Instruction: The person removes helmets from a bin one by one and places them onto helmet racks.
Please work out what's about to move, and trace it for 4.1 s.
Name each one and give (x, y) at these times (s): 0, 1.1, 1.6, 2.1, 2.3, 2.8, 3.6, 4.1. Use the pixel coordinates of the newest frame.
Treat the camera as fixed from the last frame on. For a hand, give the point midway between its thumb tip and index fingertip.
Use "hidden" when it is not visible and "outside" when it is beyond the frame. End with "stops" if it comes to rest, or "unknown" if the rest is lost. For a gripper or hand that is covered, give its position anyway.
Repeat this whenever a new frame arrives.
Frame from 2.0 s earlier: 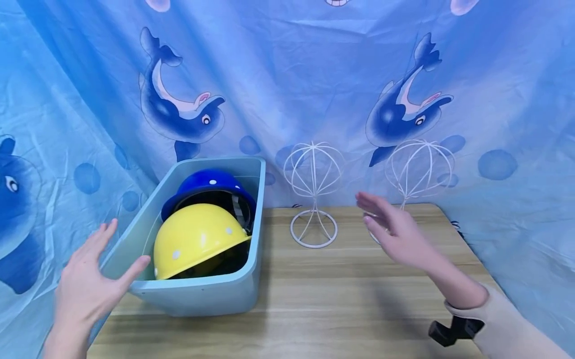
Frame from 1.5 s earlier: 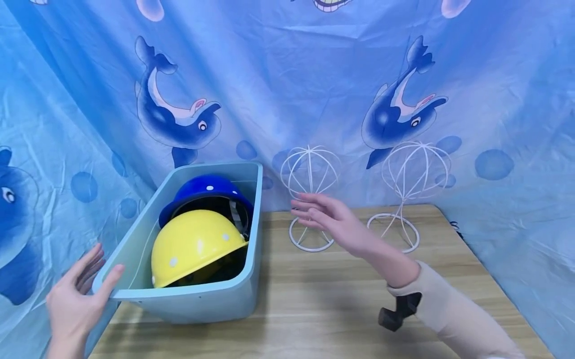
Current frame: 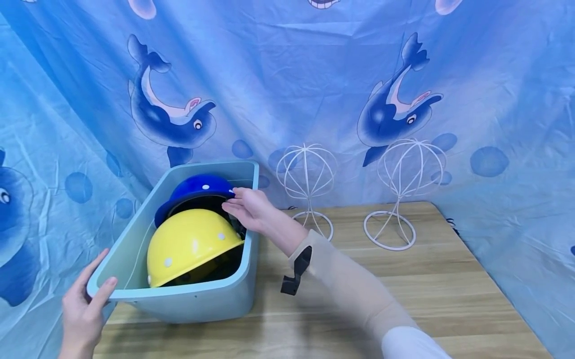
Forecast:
blue hard hat: (199, 192) (196, 192) (193, 192) (197, 183) (198, 180) (203, 174) (211, 163) hidden
right hand: (226, 191) (208, 190) (201, 190) (203, 188) (205, 189) (222, 183) (243, 175) unknown

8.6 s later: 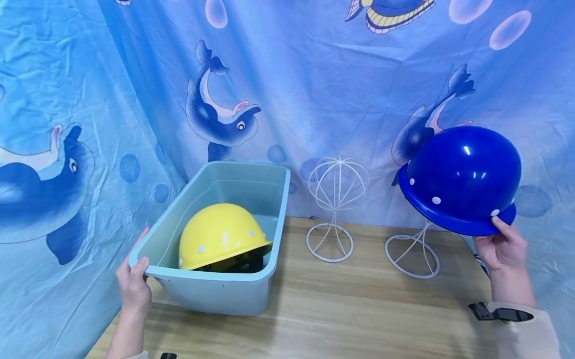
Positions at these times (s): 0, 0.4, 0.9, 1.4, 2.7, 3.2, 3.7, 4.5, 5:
blue hard hat: (462, 181) (457, 185) (456, 190) (454, 192) hidden hidden (448, 191) stops
right hand: (493, 206) (489, 209) (487, 213) (485, 216) unknown

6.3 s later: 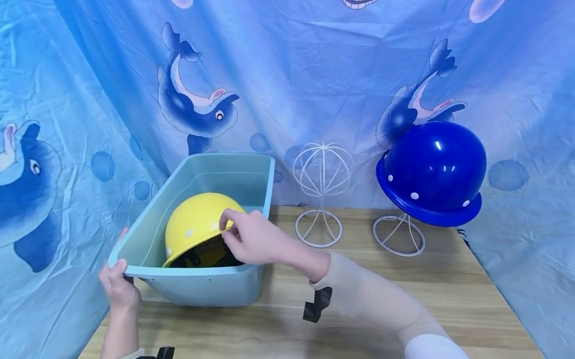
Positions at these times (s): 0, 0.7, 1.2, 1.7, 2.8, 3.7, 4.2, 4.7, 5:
yellow hard hat: (205, 227) (207, 225) (207, 231) (201, 232) (224, 189) (246, 145) (271, 125) (299, 119) (316, 118)
right hand: (216, 234) (230, 198) (225, 204) (215, 204) (249, 192) (271, 171) (291, 160) (312, 155) (326, 156)

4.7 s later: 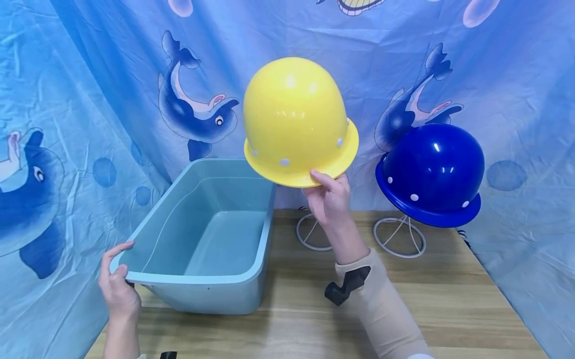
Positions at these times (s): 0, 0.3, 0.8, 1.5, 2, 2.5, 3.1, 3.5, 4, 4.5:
yellow hard hat: (298, 123) (315, 121) (331, 123) (336, 134) (331, 141) (329, 148) (327, 157) (325, 161) (324, 165) (325, 167)
right hand: (312, 158) (326, 159) (334, 160) (331, 167) (329, 172) (328, 177) (326, 183) (325, 185) (324, 189) (325, 192)

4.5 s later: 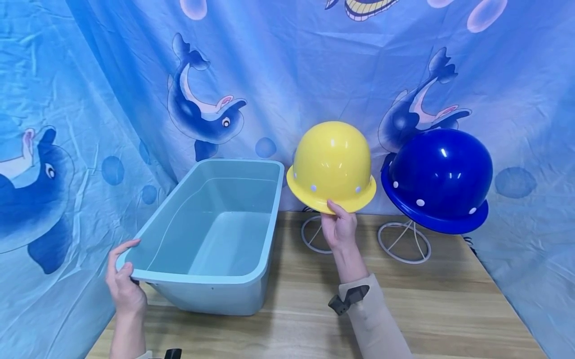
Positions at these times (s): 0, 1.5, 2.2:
right hand: (331, 192) (326, 207) unknown

